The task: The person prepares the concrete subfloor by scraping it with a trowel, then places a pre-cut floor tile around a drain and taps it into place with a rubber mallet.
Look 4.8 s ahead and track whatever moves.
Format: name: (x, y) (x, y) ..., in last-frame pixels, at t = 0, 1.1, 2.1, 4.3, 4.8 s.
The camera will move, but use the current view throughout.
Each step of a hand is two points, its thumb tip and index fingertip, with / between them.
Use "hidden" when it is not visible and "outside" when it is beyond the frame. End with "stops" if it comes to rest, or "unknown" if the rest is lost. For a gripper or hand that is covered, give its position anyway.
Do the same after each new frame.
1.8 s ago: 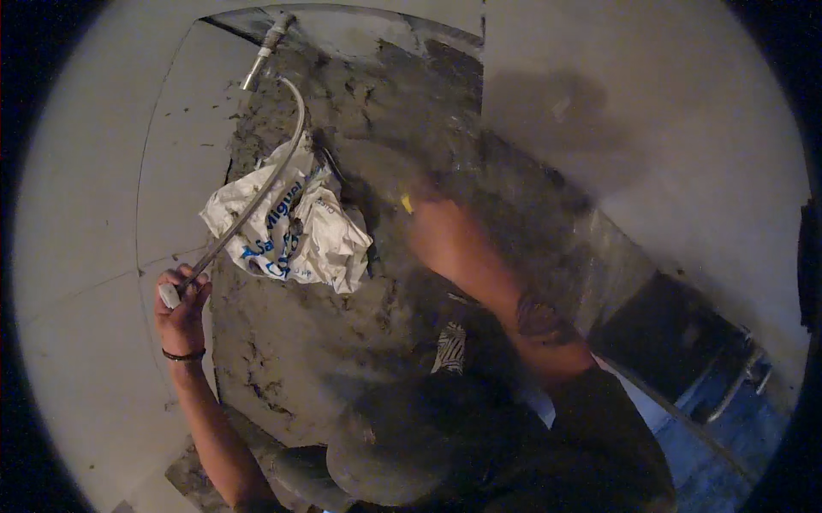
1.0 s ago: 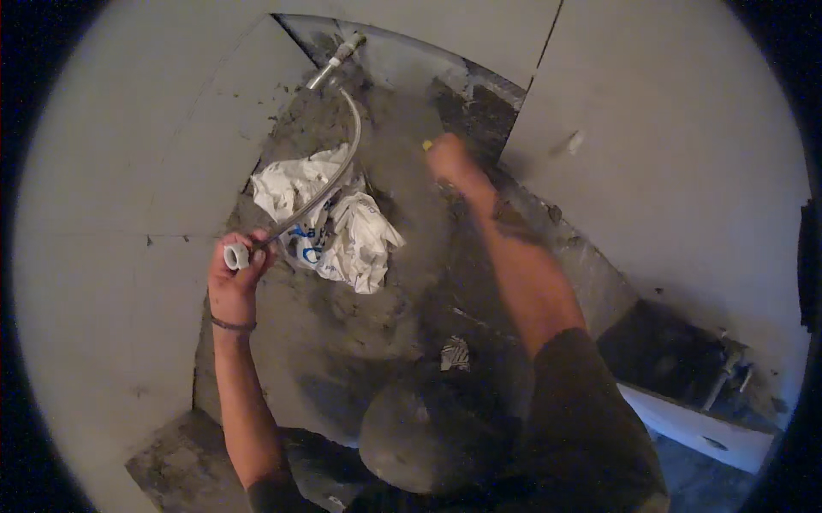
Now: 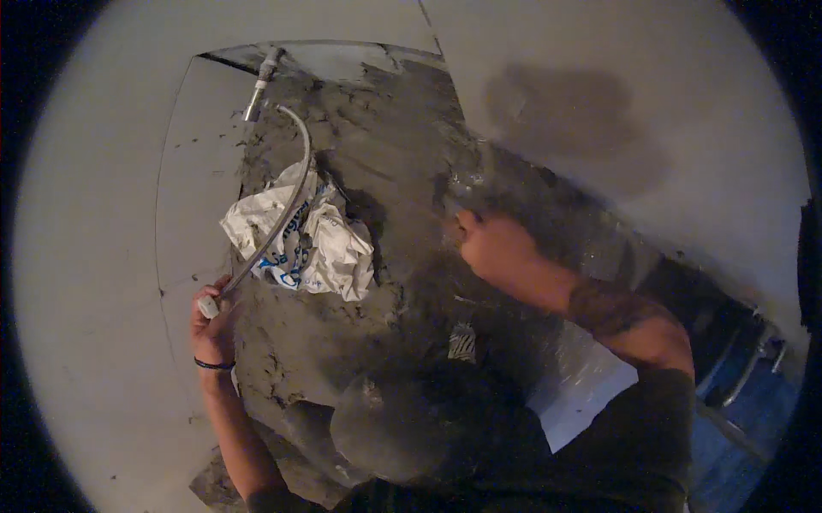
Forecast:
trowel with yellow and blue handle: (459, 212) (462, 269) (337, 281) (258, 240) (349, 127)
braided metal hose: (288, 209) (344, 130) stops
left hand: (225, 302)/(216, 290) (197, 380)/(196, 366) (297, 414)/(295, 413) unknown
right hand: (466, 239)/(460, 219) (498, 282)/(475, 269) (350, 296)/(351, 286) (278, 283)/(264, 245) (352, 143)/(363, 127)

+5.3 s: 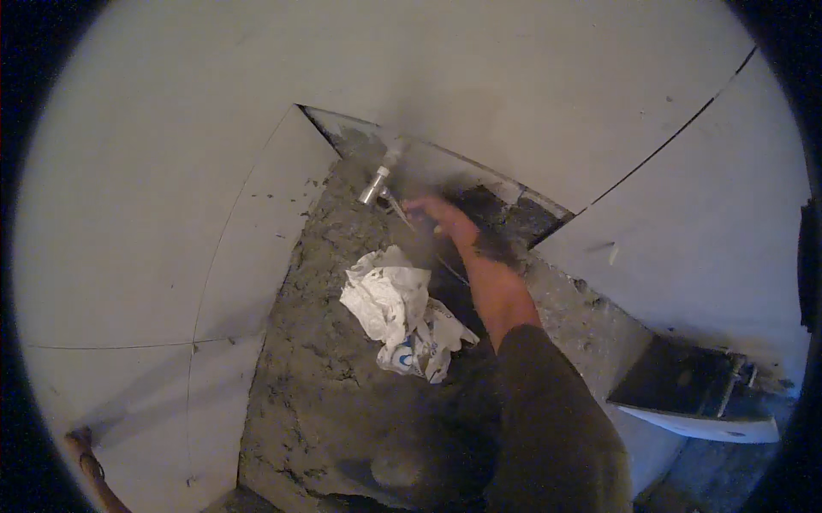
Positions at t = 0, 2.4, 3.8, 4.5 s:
trowel with yellow and blue handle: (416, 218) (561, 350) (511, 322) (514, 369)
left hand: (81, 422)/(68, 417) (69, 404)/(60, 412) (374, 319)/(377, 303) (441, 313)/(443, 301)
right hand: (404, 208)/(405, 220) (561, 369)/(569, 358) (529, 342)/(520, 332) (537, 376)/(523, 363)

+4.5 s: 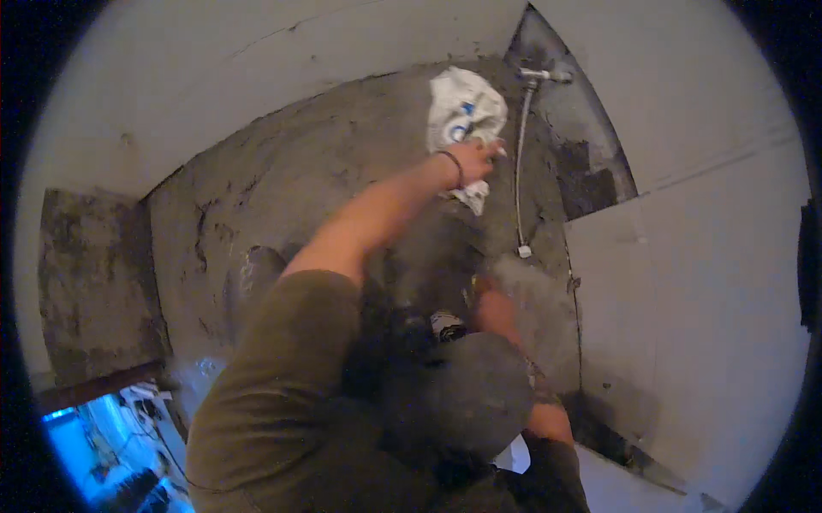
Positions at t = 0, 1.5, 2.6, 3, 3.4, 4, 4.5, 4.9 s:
trowel with yellow and blue handle: (475, 280) (456, 170) (509, 81) (501, 134) (509, 145) (512, 152) (501, 139) (499, 155)
crumpled white plastic bag: (466, 132) (518, 157) (505, 182) (490, 198) stops
left hand: (476, 175)/(483, 173) (270, 224)/(270, 220) (509, 155)/(503, 151) (506, 235)/(508, 203) stops
right hand: (487, 304)/(486, 282) (450, 185)/(457, 182) (529, 101)/(521, 81) (515, 157)/(517, 149) (526, 164)/(518, 154) (530, 167)/(518, 152) (518, 162)/(514, 155) (520, 174)/(510, 162)

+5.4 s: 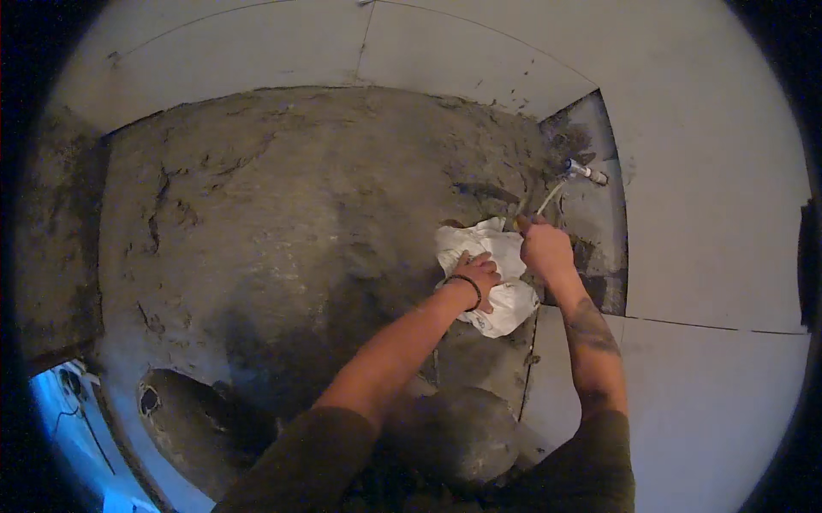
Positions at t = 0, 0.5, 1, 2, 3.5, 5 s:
trowel with yellow and blue handle: (516, 212) (501, 223) (519, 220) (447, 157) (413, 139) (446, 147)
crumpled white plastic bag: (488, 276) (486, 276) (487, 276) (503, 266) stops
right hand: (530, 238)/(525, 226) (518, 247)/(521, 235) (526, 236)/(529, 228) (432, 180)/(432, 173) (400, 166)/(406, 161) (435, 167)/(436, 158)

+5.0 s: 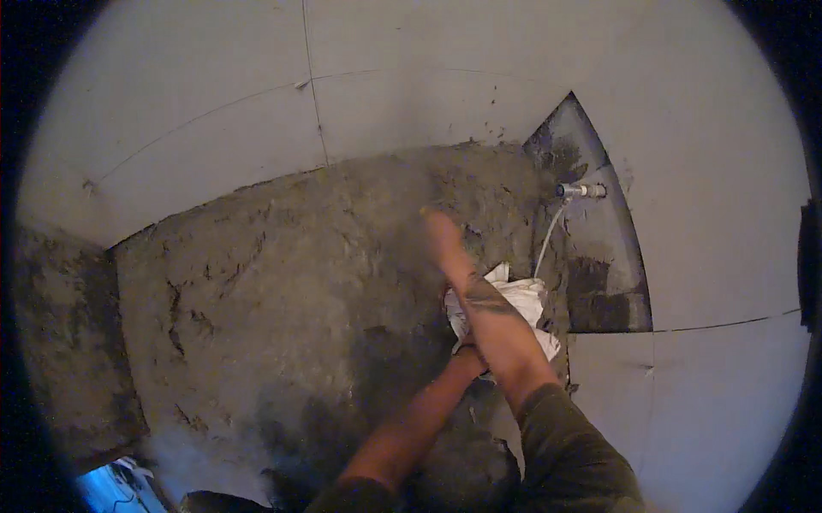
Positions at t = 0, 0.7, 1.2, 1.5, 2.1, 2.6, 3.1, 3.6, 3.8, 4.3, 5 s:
trowel with yellow and blue handle: (428, 205) (368, 238) (404, 305) (489, 255) (500, 242) (517, 222) (515, 202) (503, 224) (515, 221) (475, 203) (493, 234)
crumpled white plastic bag: (514, 312) (503, 311) (498, 309) (489, 329) (488, 326) (483, 323) (484, 318) (488, 322) (495, 326) (483, 322) (490, 326)
left hand: (500, 344)/(501, 319) (501, 341)/(504, 321) (510, 359)/(511, 332) (505, 365)/(512, 329) (495, 362)/(503, 329) (497, 365)/(504, 330) (489, 366)/(498, 332) (497, 368)/(506, 336) stops
right hand: (422, 230)/(421, 219) (378, 260)/(377, 247) (430, 325)/(421, 306) (487, 291)/(492, 267) (507, 268)/(510, 257) (512, 235)/(517, 234) (508, 221)/(512, 219) (505, 248)/(510, 242) (500, 248)/(505, 240) (475, 229)/(478, 226) (503, 266)/(503, 251)

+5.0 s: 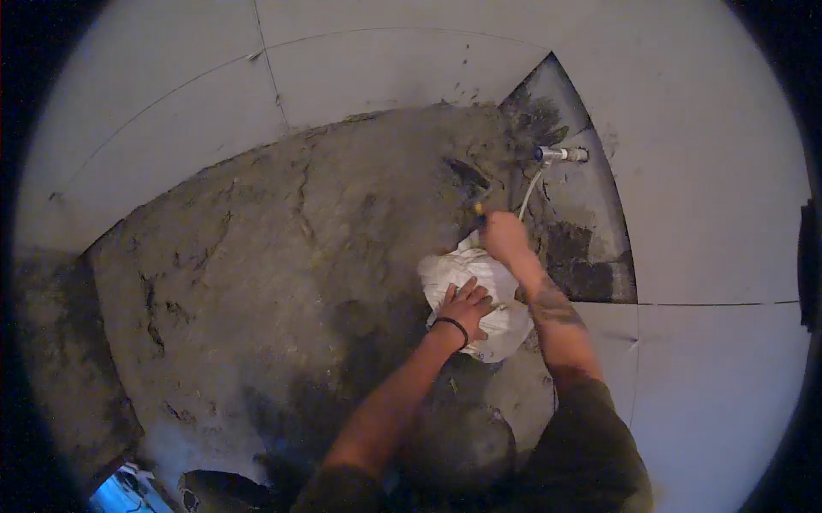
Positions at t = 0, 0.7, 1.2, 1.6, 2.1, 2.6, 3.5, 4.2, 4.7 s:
trowel with yellow and blue handle: (478, 200) (463, 232) (470, 240) (460, 246) (430, 271) (409, 357) (432, 384) (405, 401) (412, 401)
crumpled white plastic bag: (474, 298) (475, 304) (477, 302) (478, 305) (474, 320) stops
left hand: (484, 338)/(492, 301) (483, 335)/(495, 298) (484, 333)/(495, 297) (489, 334)/(495, 298) (457, 376)/(457, 343) (242, 287)/(236, 278) (236, 262)/(228, 236) (198, 274)/(188, 258) (187, 283)/(178, 261)
right hand: (489, 234)/(489, 219) (481, 270)/(472, 240) (498, 266)/(476, 243) (489, 271)/(467, 247) (462, 314)/(446, 284) (429, 386)/(419, 359) (439, 423)/(442, 397) (416, 437)/(420, 414) (405, 430)/(411, 413)

